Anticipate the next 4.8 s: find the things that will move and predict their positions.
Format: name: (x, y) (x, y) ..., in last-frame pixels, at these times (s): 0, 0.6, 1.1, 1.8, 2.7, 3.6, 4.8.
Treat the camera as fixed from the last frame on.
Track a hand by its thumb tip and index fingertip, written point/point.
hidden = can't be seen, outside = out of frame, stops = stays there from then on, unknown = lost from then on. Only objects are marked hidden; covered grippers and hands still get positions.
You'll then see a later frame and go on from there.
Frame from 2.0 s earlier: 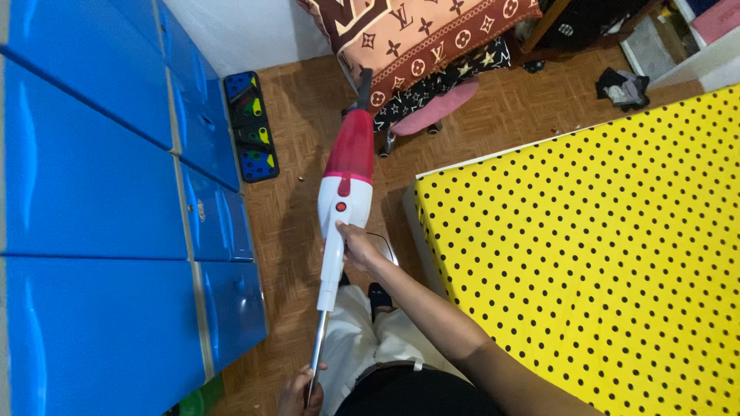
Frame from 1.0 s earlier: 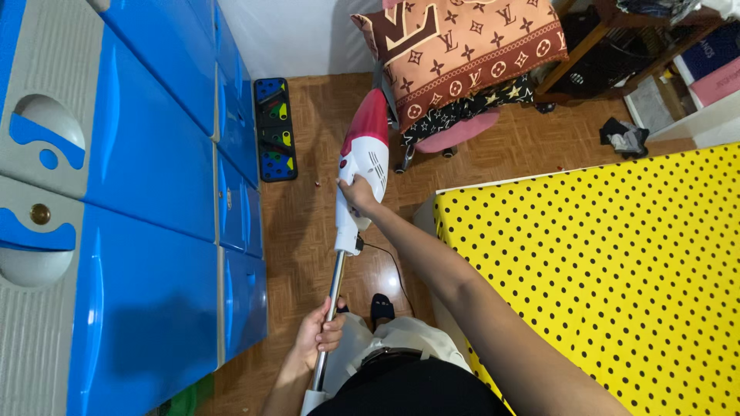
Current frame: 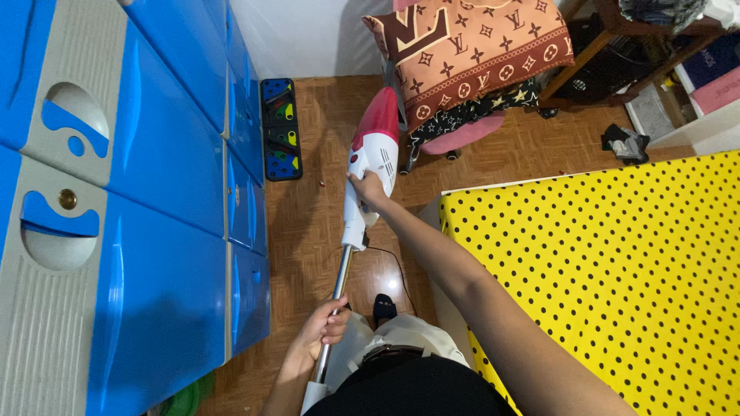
red and white stick vacuum cleaner: (370, 162) (365, 161) (373, 162) (373, 166) (373, 158) (368, 180) (501, 115)
left hand: (342, 298)/(342, 305) (343, 314)/(342, 309) (346, 307)/(344, 300) (344, 312)/(344, 305) (345, 302)/(346, 296) (321, 350)/(320, 340) (427, 202)/(430, 215)
right hand: (348, 174)/(358, 184) (343, 172)/(350, 178) (352, 173)/(361, 183) (352, 178)/(361, 188) (347, 170)/(360, 180) (369, 194)/(357, 199) (498, 132)/(471, 137)

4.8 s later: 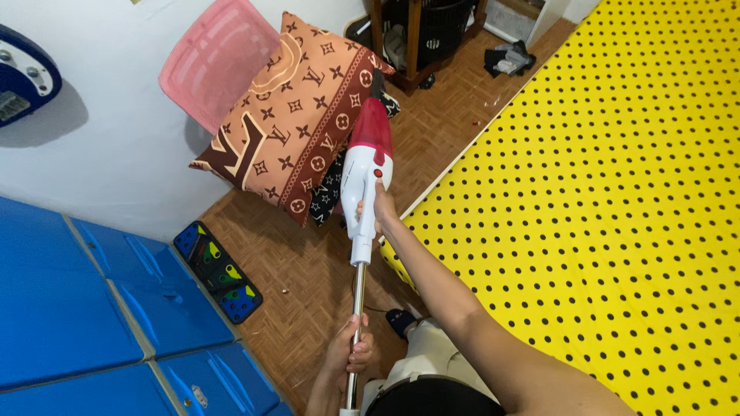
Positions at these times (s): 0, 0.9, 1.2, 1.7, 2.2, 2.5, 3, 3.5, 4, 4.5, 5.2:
red and white stick vacuum cleaner: (369, 174) (355, 212) (351, 221) (345, 235) (340, 254) (334, 266) (322, 292) (319, 317) (317, 343) (314, 358) (317, 367)
left hand: (353, 316)/(366, 325) (344, 365)/(355, 373) (340, 378)/(353, 387) (337, 400)/(350, 408) outside outside outside outside outside outside outside
right hand: (381, 179)/(362, 198) (371, 213)/(354, 227) (367, 221)/(351, 237) (360, 233)/(345, 245) (355, 249)/(341, 265) (351, 259)/(336, 275) (339, 285)/(326, 296) (335, 310)/(322, 324) (335, 332)/(321, 348) (332, 349)/(319, 366) (332, 360)/(321, 373)

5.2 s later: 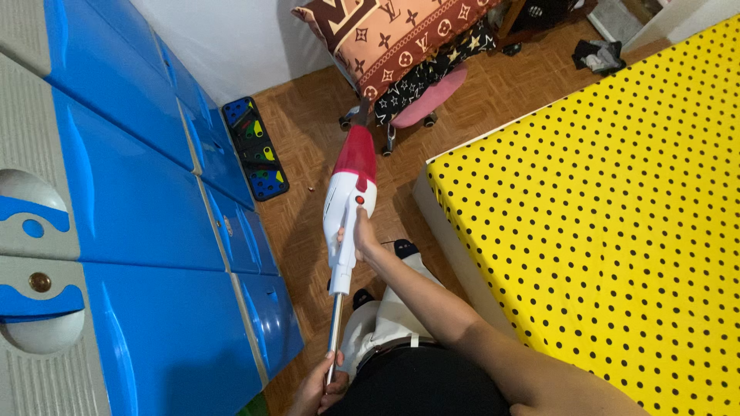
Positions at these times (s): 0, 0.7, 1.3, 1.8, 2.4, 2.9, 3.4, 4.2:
red and white stick vacuum cleaner: (351, 200) (335, 208) (393, 86) (434, 48) (424, 58) (413, 80) (405, 96) (396, 136)
left hand: (329, 351)/(343, 362) (325, 355)/(338, 363) (356, 249)/(364, 259) (391, 169)/(397, 179) (385, 177)/(391, 186) (374, 201)/(381, 210) (365, 217)/(373, 226) (358, 266)/(366, 277)
right hand: (361, 206)/(346, 217) (344, 214)/(329, 226) (406, 110)/(382, 116) (440, 71)/(418, 72) (430, 82)/(409, 84) (421, 98)/(401, 100) (412, 111)/(393, 110) (404, 145)/(381, 148)

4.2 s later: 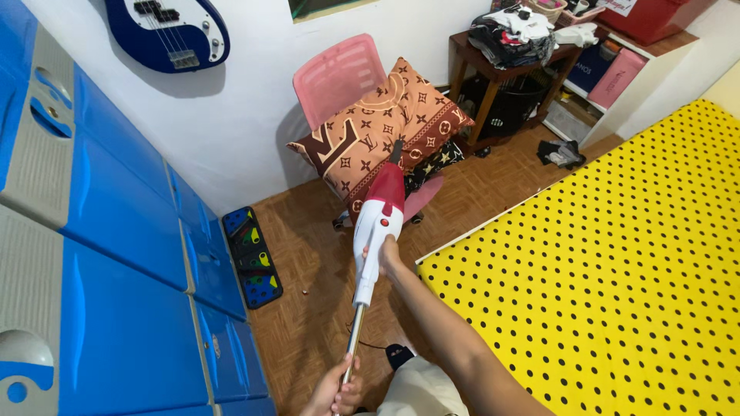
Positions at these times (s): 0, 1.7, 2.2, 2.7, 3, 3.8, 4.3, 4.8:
red and white stick vacuum cleaner: (378, 224) (342, 283) (317, 296) (354, 185) (389, 141) (390, 140) (380, 149) (367, 170)
right hand: (388, 232)/(367, 236) (354, 297)/(331, 303) (329, 307)/(307, 316) (365, 204)/(344, 211) (395, 157)/(377, 161) (393, 156)/(376, 159) (383, 164)/(367, 169) (371, 184)/(355, 189)

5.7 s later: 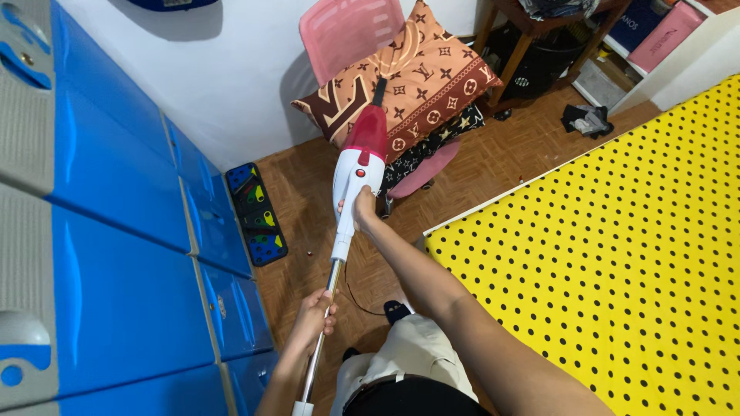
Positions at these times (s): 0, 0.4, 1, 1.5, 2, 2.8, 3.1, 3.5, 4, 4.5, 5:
red and white stick vacuum cleaner: (358, 174) (350, 187) (340, 205) (340, 223) (334, 230) (329, 238) (324, 243) (321, 242) (310, 264) (314, 211) (331, 166)
left hand: (328, 292)/(338, 293) (320, 310)/(331, 310) (310, 334)/(322, 332) (313, 360)/(324, 356) (310, 371)/(318, 364) (317, 379)/(331, 376) (315, 382)/(330, 379) (312, 380)/(326, 376) (306, 400)/(317, 395) (302, 362)/(311, 356) (322, 287)/(326, 298)
right hand: (365, 186)/(348, 190) (357, 200)/(339, 203) (349, 200)/(327, 221) (343, 216)/(328, 235) (336, 221)/(322, 242) (329, 231)/(322, 241) (324, 236)/(317, 248) (322, 236)/(314, 247) (310, 257)/(302, 272) (320, 209)/(304, 233) (328, 170)/(325, 185)

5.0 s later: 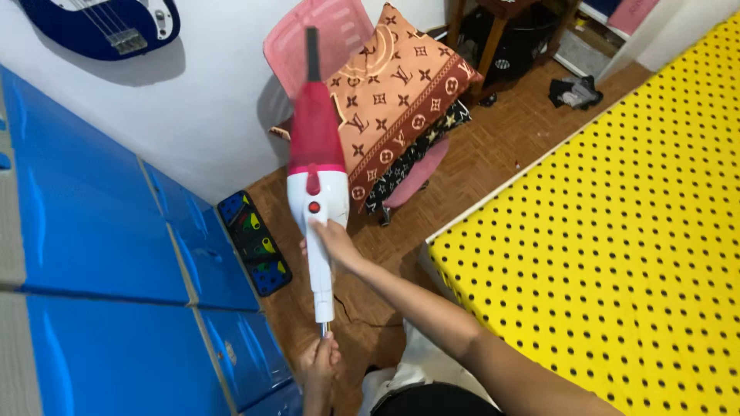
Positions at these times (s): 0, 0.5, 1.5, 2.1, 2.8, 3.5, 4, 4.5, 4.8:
red and white stick vacuum cleaner: (317, 208) (276, 161) (265, 156) (205, 180) (255, 178) (287, 161) (310, 149) (320, 156) (329, 188)
peach and brown monogram pillow: (387, 102) (387, 102) (426, 22) (399, 101) (390, 99) (396, 100) (403, 90) stops
left hand: (328, 336)/(334, 347) (315, 261)/(316, 272) (315, 270)/(317, 275) (280, 292)/(284, 300) (303, 291)/(306, 297) unknown
right hand: (313, 217)/(313, 231) (382, 113)/(382, 123) outside (414, 116)/(425, 116) (388, 113)/(383, 77) (351, 98)/(340, 77) (336, 87)/(334, 101) (317, 150)/(333, 165) (323, 187)/(343, 194)

